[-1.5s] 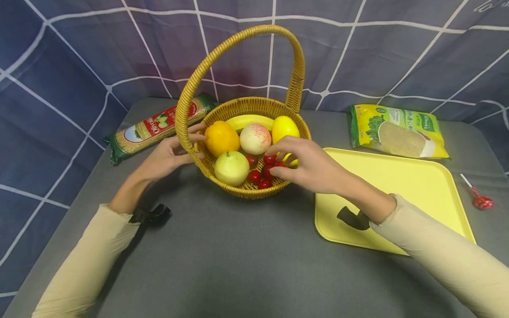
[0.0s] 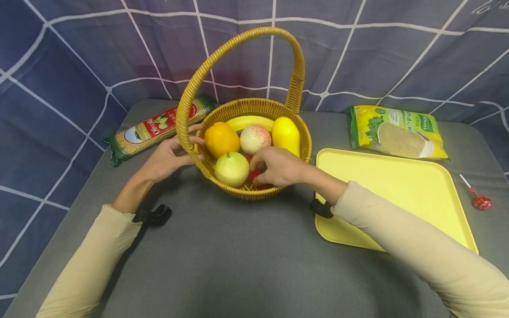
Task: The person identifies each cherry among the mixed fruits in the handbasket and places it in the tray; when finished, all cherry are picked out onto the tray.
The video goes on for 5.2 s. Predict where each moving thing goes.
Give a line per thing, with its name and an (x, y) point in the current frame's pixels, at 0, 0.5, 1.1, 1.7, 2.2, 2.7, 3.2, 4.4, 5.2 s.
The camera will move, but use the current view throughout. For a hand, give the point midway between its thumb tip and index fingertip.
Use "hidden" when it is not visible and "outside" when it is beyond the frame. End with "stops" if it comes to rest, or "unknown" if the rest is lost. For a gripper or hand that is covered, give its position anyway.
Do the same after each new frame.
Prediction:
red cherry: (255, 177) (262, 164) (338, 163) (369, 180) (366, 186) stops
right hand: (251, 179) (257, 166) (335, 166) (369, 181) (371, 179) (342, 178) (276, 173) (258, 184) (251, 174)

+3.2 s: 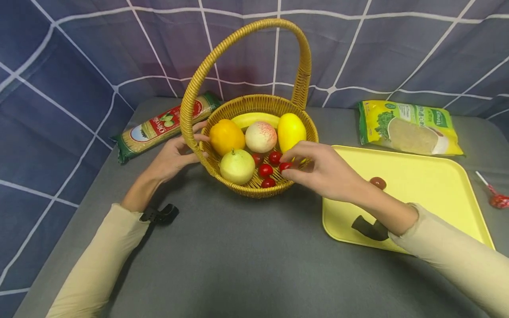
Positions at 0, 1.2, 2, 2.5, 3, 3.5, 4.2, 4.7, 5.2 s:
red cherry: (268, 183) hidden hidden hidden (307, 161) (375, 182) (402, 203) (399, 209) hidden
right hand: (281, 170) (263, 182) (256, 172) (258, 170) (295, 163) (365, 180) (390, 201) (389, 197) (353, 188)

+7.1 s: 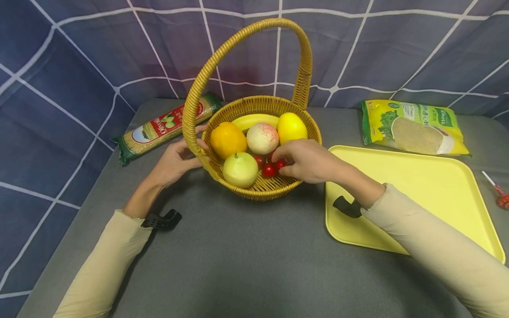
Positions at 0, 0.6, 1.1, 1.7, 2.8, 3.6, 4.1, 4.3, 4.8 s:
red cherry: (281, 165) (297, 160) (358, 168) (402, 182) (401, 186) stops
right hand: (275, 168) (295, 161) (358, 172) (404, 183) (400, 187) (334, 177) (282, 171) (270, 171) (265, 173)

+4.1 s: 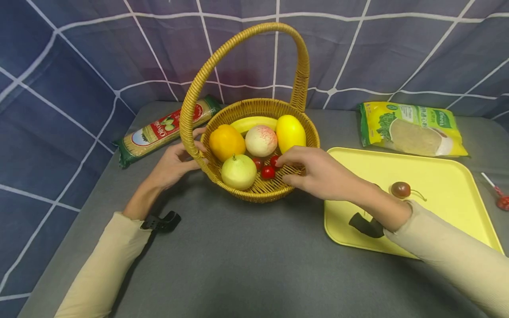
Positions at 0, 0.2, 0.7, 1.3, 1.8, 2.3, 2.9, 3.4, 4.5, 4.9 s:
red cherry: (268, 173) (268, 173) (266, 175) (264, 174) (278, 166) (332, 170) (391, 192) (394, 198) stops
right hand: (279, 173) (268, 173) (263, 175) (261, 175) (273, 169) (330, 175) (392, 194) (397, 200) (348, 187) (296, 171)

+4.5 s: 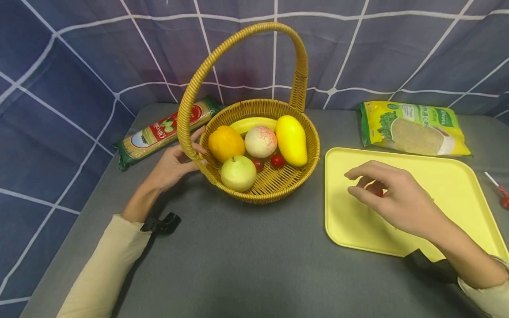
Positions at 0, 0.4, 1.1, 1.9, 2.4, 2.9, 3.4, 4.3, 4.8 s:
red cherry: (277, 161) (277, 161) (277, 162) (275, 165) (273, 166) (271, 165) (293, 162) (403, 190) (409, 201)
right hand: (349, 187) (295, 172) (269, 171) (269, 174) (269, 173) (265, 170) (288, 166) (402, 192) (408, 202)

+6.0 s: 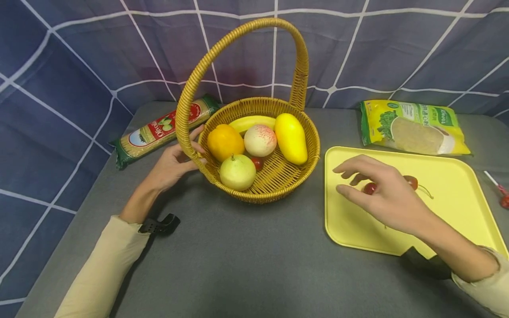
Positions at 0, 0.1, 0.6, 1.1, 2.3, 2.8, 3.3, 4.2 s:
red cherry: (257, 163) (257, 163) (257, 163) (259, 164) (263, 164) (282, 162) (349, 167) (399, 187)
right hand: (334, 183) (314, 181) (265, 168) (256, 170) (261, 168) (276, 164) (344, 169) (398, 188)

